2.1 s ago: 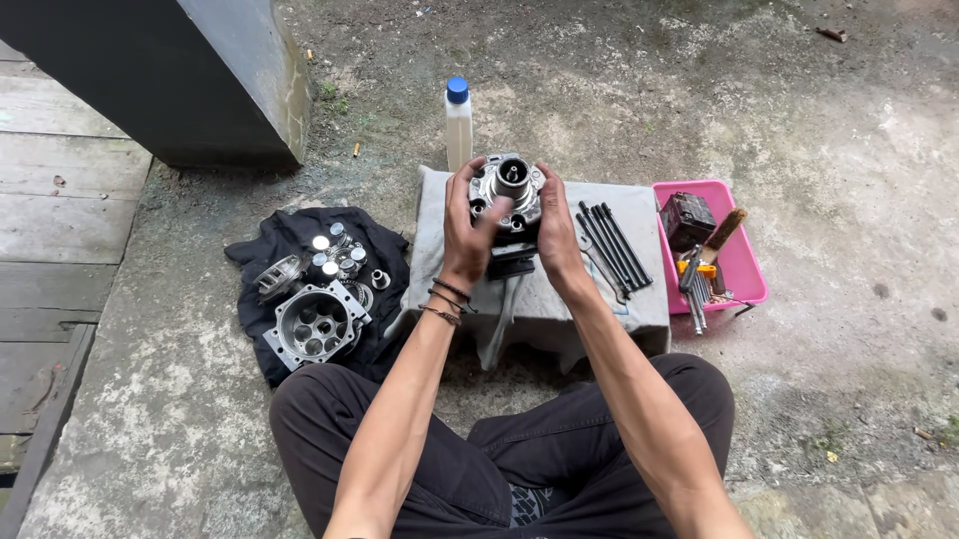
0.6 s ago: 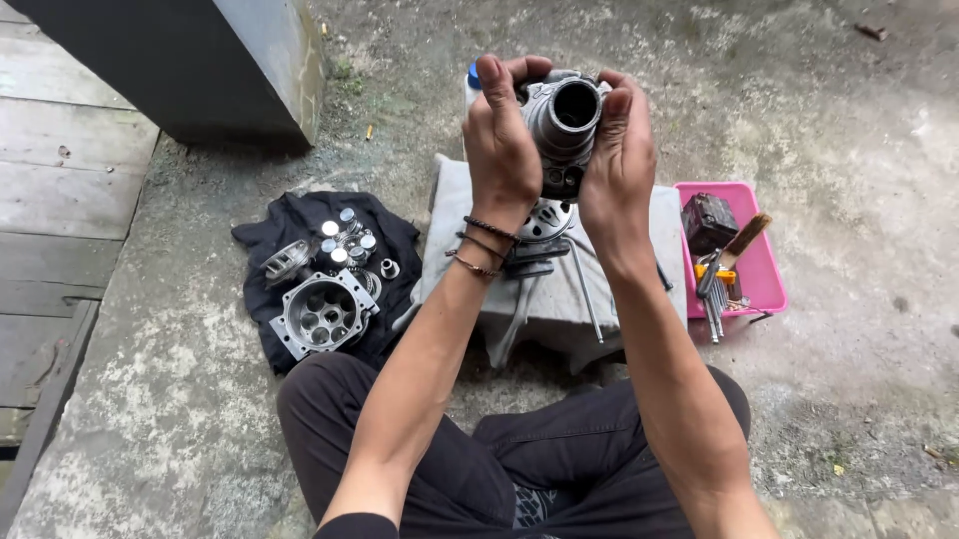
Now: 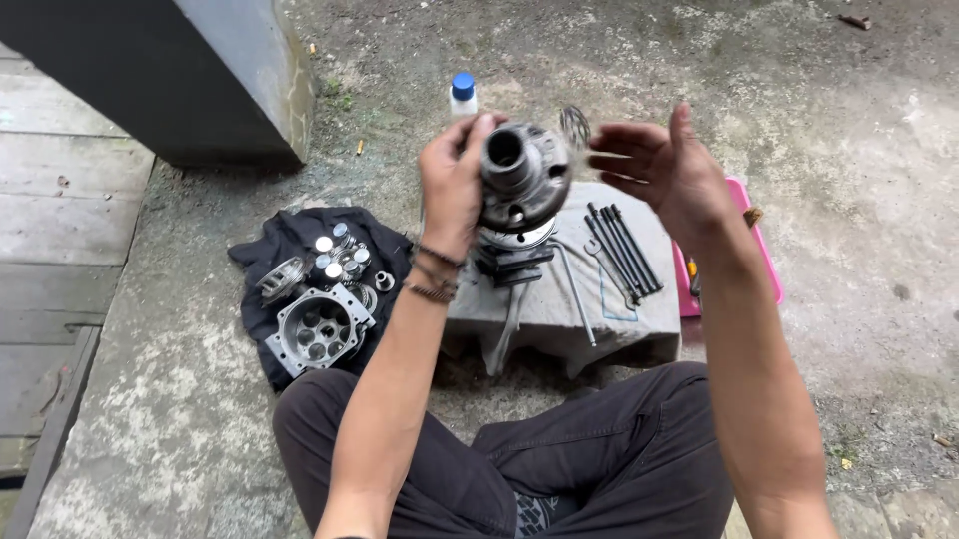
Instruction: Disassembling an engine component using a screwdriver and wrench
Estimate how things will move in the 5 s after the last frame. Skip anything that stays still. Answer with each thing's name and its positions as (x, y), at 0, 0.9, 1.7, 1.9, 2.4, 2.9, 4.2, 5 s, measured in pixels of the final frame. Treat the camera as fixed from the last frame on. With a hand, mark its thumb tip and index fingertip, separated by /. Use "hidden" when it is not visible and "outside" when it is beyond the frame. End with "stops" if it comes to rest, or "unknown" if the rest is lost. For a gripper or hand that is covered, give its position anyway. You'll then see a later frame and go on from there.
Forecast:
round metal housing cover with tubular neck: (523, 174) (419, 224) (423, 231) (447, 221) (517, 213) (669, 190) (658, 193) (662, 204)
left hand: (489, 125)/(502, 116) (383, 179)/(395, 180) (392, 189)/(404, 188) (414, 172)/(425, 173) (480, 165)/(493, 159) (409, 228)/(414, 212) (449, 232)/(445, 221) (446, 230)/(447, 223)
right hand: (693, 111)/(604, 134) (675, 191)/(646, 183) (614, 235)/(602, 219) (586, 229)/(574, 210) (534, 235)/(528, 204) (691, 201)/(693, 195) (653, 217)/(665, 202) (672, 223)/(663, 217)

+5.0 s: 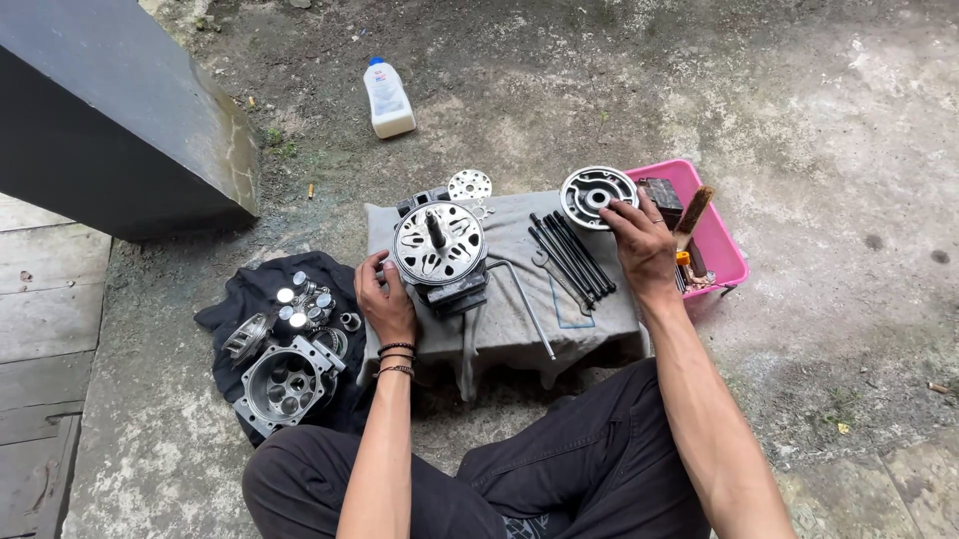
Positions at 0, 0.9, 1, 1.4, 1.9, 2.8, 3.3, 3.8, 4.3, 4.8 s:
thin slotted metal valve plate: (439, 243) (439, 243) (434, 243) (430, 241) (436, 238) (438, 240) (438, 241) (426, 234) (423, 230) (420, 222)
right hand: (612, 215)/(603, 211) (470, 266)/(474, 222) (444, 285)/(457, 215) (430, 281)/(459, 211) (440, 277)/(466, 204) (448, 268)/(450, 209) (447, 239)/(446, 193) (437, 268)/(440, 254) (426, 263)/(435, 251) (440, 215)/(447, 231)

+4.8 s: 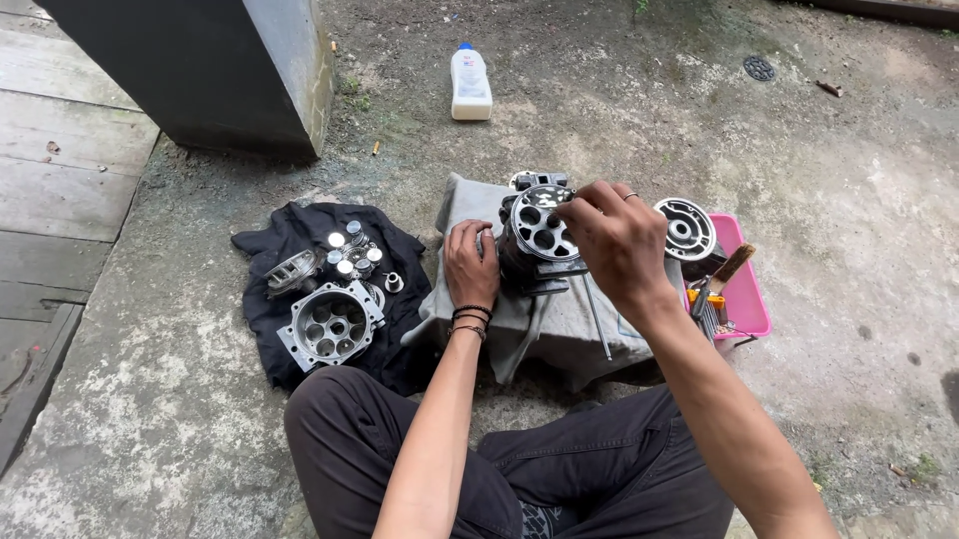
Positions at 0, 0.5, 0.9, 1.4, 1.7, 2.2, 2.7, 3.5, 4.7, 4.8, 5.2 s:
thin slotted metal valve plate: (551, 199) (680, 183) (681, 228) (694, 223) (717, 220) (683, 227) (673, 228) (710, 217) (642, 303) (641, 302) (630, 294)
left hand: (485, 229)/(491, 228) (485, 231)/(490, 229) (485, 229)/(488, 229) (488, 229)/(490, 230) (486, 230)/(487, 230) (484, 232)/(485, 229) (485, 231)/(484, 230) (484, 231)/(484, 229) (484, 233)/(483, 228) (476, 240)/(473, 230) (481, 258)/(480, 243)
right hand: (567, 198)/(570, 215) (700, 205)/(694, 213) (702, 240)/(695, 247) (715, 243)/(709, 246) (737, 237)/(753, 238) (705, 231)/(724, 224) (690, 238)/(706, 232) (723, 234)/(735, 233) (656, 312)/(655, 319) (653, 310)/(652, 317) (639, 322)/(639, 323)

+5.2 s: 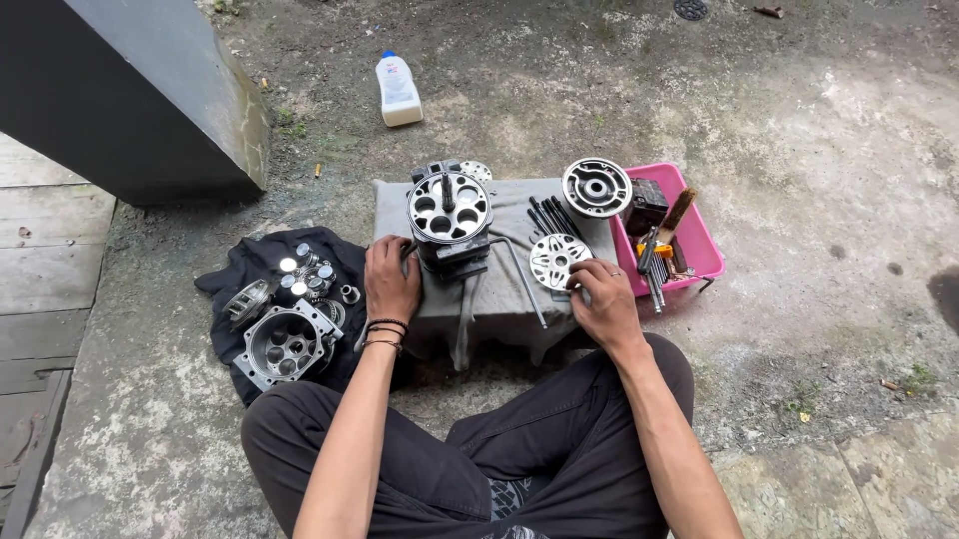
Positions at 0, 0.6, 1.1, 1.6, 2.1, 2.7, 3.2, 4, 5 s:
thin slotted metal valve plate: (560, 262) (539, 287) (532, 292) (511, 288) (503, 292) stops
right hand: (573, 287)/(570, 288) (558, 286)/(555, 290) (554, 291)/(552, 294) (529, 306)/(529, 306) (528, 276)/(528, 257) (448, 229)/(464, 203) (423, 236)/(469, 200) (412, 242)/(463, 169) (429, 254)/(460, 172)

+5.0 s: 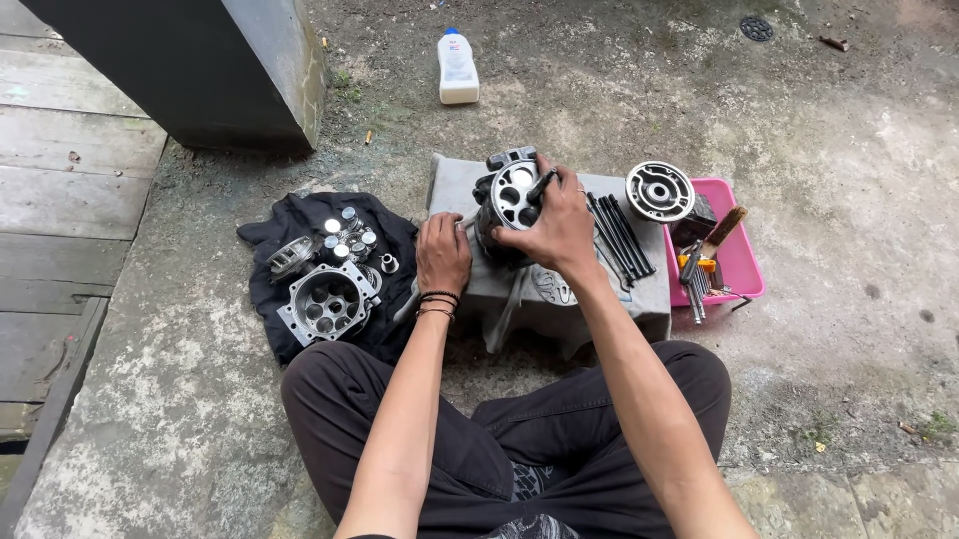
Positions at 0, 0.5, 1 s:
right hand: (492, 233)/(536, 155) (507, 212)/(542, 158) (559, 280)/(589, 257)

